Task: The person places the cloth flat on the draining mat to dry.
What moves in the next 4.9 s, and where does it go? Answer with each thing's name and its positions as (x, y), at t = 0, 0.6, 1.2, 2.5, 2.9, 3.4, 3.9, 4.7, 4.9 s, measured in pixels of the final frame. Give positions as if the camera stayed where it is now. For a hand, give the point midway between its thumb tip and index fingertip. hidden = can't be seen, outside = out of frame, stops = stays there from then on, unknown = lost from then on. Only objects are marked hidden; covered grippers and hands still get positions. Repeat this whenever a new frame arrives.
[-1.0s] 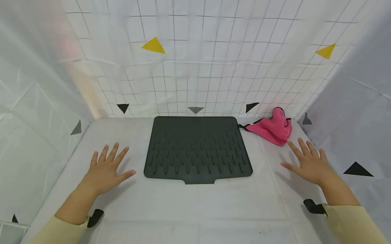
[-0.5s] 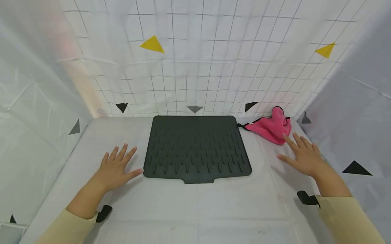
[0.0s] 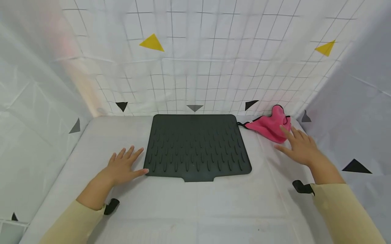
pink cloth with black trim: (272, 126) (272, 126) (271, 126) (270, 130) (271, 129) (269, 124) (258, 113) (209, 128) (204, 138)
right hand: (282, 136) (280, 127) (280, 127) (285, 126) (289, 116) (288, 107) (277, 94) (221, 111) (211, 127)

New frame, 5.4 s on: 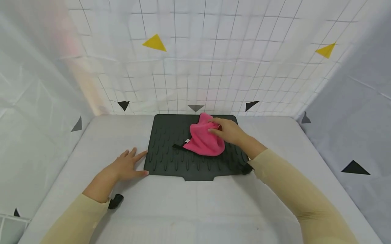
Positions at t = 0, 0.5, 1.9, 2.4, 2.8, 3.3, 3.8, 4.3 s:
pink cloth with black trim: (205, 138) (205, 137) (205, 137) (205, 137) (205, 137) (205, 138) (207, 145) (208, 146)
right hand: (213, 127) (217, 123) (231, 138) (227, 139) (223, 141) (229, 144) (239, 164) (234, 156)

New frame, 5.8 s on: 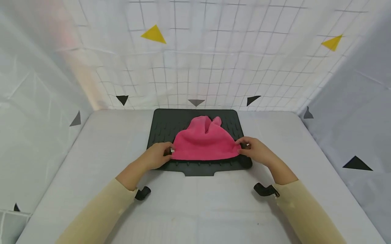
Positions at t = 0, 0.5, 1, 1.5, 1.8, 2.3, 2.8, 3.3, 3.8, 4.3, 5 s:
pink cloth with black trim: (204, 141) (205, 141) (207, 127) (202, 141) (202, 142) (203, 141) (202, 138) (202, 139) (202, 134) stops
left hand: (177, 153) (181, 150) (174, 132) (172, 154) (175, 143) (182, 127) (173, 126) (178, 128) (176, 115) (177, 120) (177, 118)
right hand: (240, 148) (237, 143) (248, 126) (239, 154) (239, 142) (230, 132) (239, 129) (235, 126) (236, 115) (232, 119) (232, 118)

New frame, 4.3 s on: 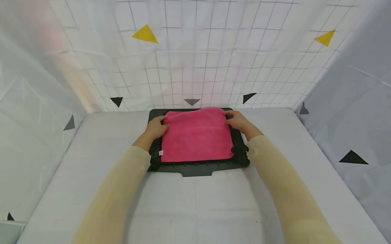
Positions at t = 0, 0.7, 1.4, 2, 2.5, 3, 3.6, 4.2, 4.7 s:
left hand: (172, 120) (172, 118) (171, 146) (169, 155) (168, 159) (167, 161) (167, 159) (177, 148) (175, 149)
right hand: (228, 117) (228, 116) (233, 140) (234, 149) (235, 154) (235, 155) (237, 145) (215, 144) (226, 146)

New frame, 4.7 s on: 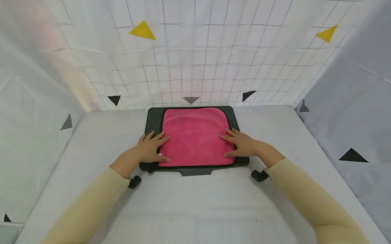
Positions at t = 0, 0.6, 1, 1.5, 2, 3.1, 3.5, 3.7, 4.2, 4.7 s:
left hand: (174, 148) (178, 126) (176, 126) (175, 121) (173, 117) (186, 120) (190, 124) (183, 121) (178, 122) (177, 130)
right hand: (226, 145) (213, 124) (218, 123) (224, 117) (225, 115) (207, 120) (206, 122) (213, 117) (218, 118) (220, 125)

